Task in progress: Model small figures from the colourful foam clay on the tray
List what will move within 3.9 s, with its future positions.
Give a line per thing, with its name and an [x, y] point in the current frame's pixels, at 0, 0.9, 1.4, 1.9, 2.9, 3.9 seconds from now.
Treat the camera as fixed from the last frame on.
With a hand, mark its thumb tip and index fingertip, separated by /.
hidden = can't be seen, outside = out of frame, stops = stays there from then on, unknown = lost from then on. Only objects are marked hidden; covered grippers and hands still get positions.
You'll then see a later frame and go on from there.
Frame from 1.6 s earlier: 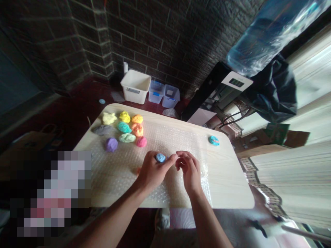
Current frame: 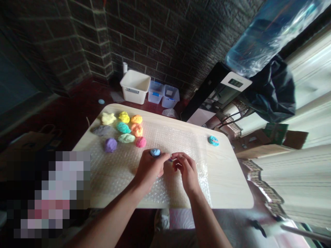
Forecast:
light blue foam clay piece: [155, 154] [167, 159] [168, 163] [163, 160] [160, 157] [168, 161]
left hand: [172, 154]/[161, 162] [176, 158]/[175, 157] [182, 160]/[177, 161] [187, 163]/[165, 168] [176, 155]/[163, 169] [181, 157]/[175, 163]

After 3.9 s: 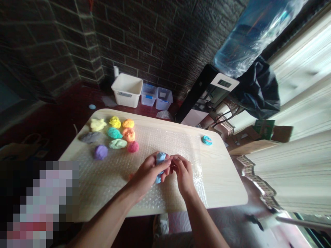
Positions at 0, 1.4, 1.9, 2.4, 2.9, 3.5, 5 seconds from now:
light blue foam clay piece: [160, 165] [156, 164] [156, 164] [158, 164] [158, 164] [159, 159] [161, 149]
left hand: [173, 159]/[168, 166] [170, 162]/[162, 175] [168, 161]/[158, 176] [162, 151]/[164, 155] [170, 156]/[164, 162] [162, 150]/[165, 153] [169, 155]/[168, 153]
right hand: [173, 156]/[168, 161] [172, 157]/[166, 161] [171, 157]/[166, 161] [172, 156]/[166, 162] [172, 156]/[167, 162] [181, 154]/[175, 156] [165, 162]/[167, 157]

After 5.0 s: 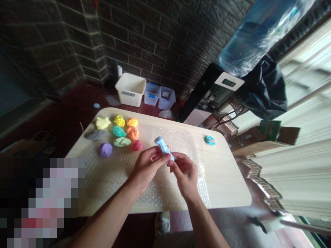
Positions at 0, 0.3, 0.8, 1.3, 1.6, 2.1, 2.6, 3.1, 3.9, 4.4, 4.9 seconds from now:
light blue foam clay piece: [164, 148] [164, 148] [166, 148] [168, 161] [162, 162] [163, 158] [173, 156] [171, 161] [171, 159] [173, 158] [169, 159]
left hand: [173, 154]/[171, 152] [172, 153]/[170, 149] [168, 152]/[169, 154] [167, 163]/[171, 159] [164, 165]/[167, 161] [164, 161]/[167, 159] [175, 156]/[173, 154] [174, 155]/[170, 152] [174, 155]/[167, 150] [176, 156]/[174, 150] [172, 154]/[174, 153]
right hand: [169, 161]/[170, 156] [169, 163]/[171, 158] [166, 162]/[167, 163] [173, 166]/[173, 160] [166, 170]/[166, 163] [170, 161]/[173, 153] [174, 158]/[173, 152] [174, 156]/[172, 157] [174, 156]/[173, 156] [174, 157]/[174, 155] [172, 158]/[172, 155]

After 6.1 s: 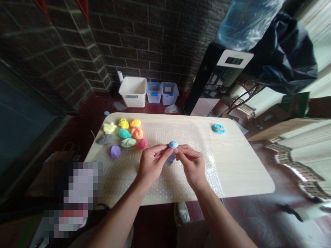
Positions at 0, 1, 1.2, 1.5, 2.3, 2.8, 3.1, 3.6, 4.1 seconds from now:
left hand: [175, 149]/[177, 149] [173, 149]/[177, 148] [174, 149]/[177, 147] [175, 150]/[178, 149] [173, 151]/[175, 149] [175, 151]/[179, 147] [175, 150]/[177, 149] [175, 150]/[178, 147] [170, 144]/[174, 146]

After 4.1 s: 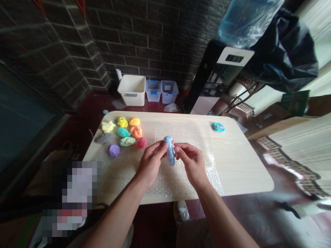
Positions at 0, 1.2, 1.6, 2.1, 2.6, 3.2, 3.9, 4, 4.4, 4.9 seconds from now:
light blue foam clay piece: [170, 151] [174, 151] [173, 152] [172, 149] [172, 150] [173, 151] [173, 150] [174, 150] [174, 150] [171, 162]
left hand: [170, 143]/[174, 144] [176, 149]/[178, 143] [174, 150]/[177, 147] [175, 152]/[180, 149] [170, 152]/[176, 147] [173, 152]/[181, 149] [170, 151]/[177, 141] [171, 152]/[178, 142] [172, 151]/[178, 147] [176, 154]/[181, 158]

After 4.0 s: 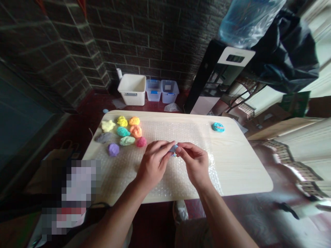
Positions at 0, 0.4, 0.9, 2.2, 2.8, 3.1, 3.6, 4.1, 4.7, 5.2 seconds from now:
light blue foam clay piece: [174, 149] [173, 150] [171, 162] [171, 156] [171, 157] [173, 155] [171, 157] [172, 156] [170, 155] [169, 157]
left hand: [171, 151]/[178, 141] [172, 150]/[178, 147] [176, 154]/[181, 157] [174, 148]/[175, 146] [175, 149]/[174, 148] [175, 150]/[175, 146] [174, 148]/[173, 145] [175, 149]/[178, 148] [172, 147]/[173, 145] [172, 148]/[176, 150]
right hand: [177, 149]/[177, 147] [178, 149]/[175, 147] [176, 149]/[175, 151] [174, 149]/[173, 149] [173, 150]/[171, 154] [174, 150]/[173, 150] [174, 150]/[170, 152] [173, 150]/[174, 151] [174, 149]/[173, 148] [171, 151]/[171, 155]

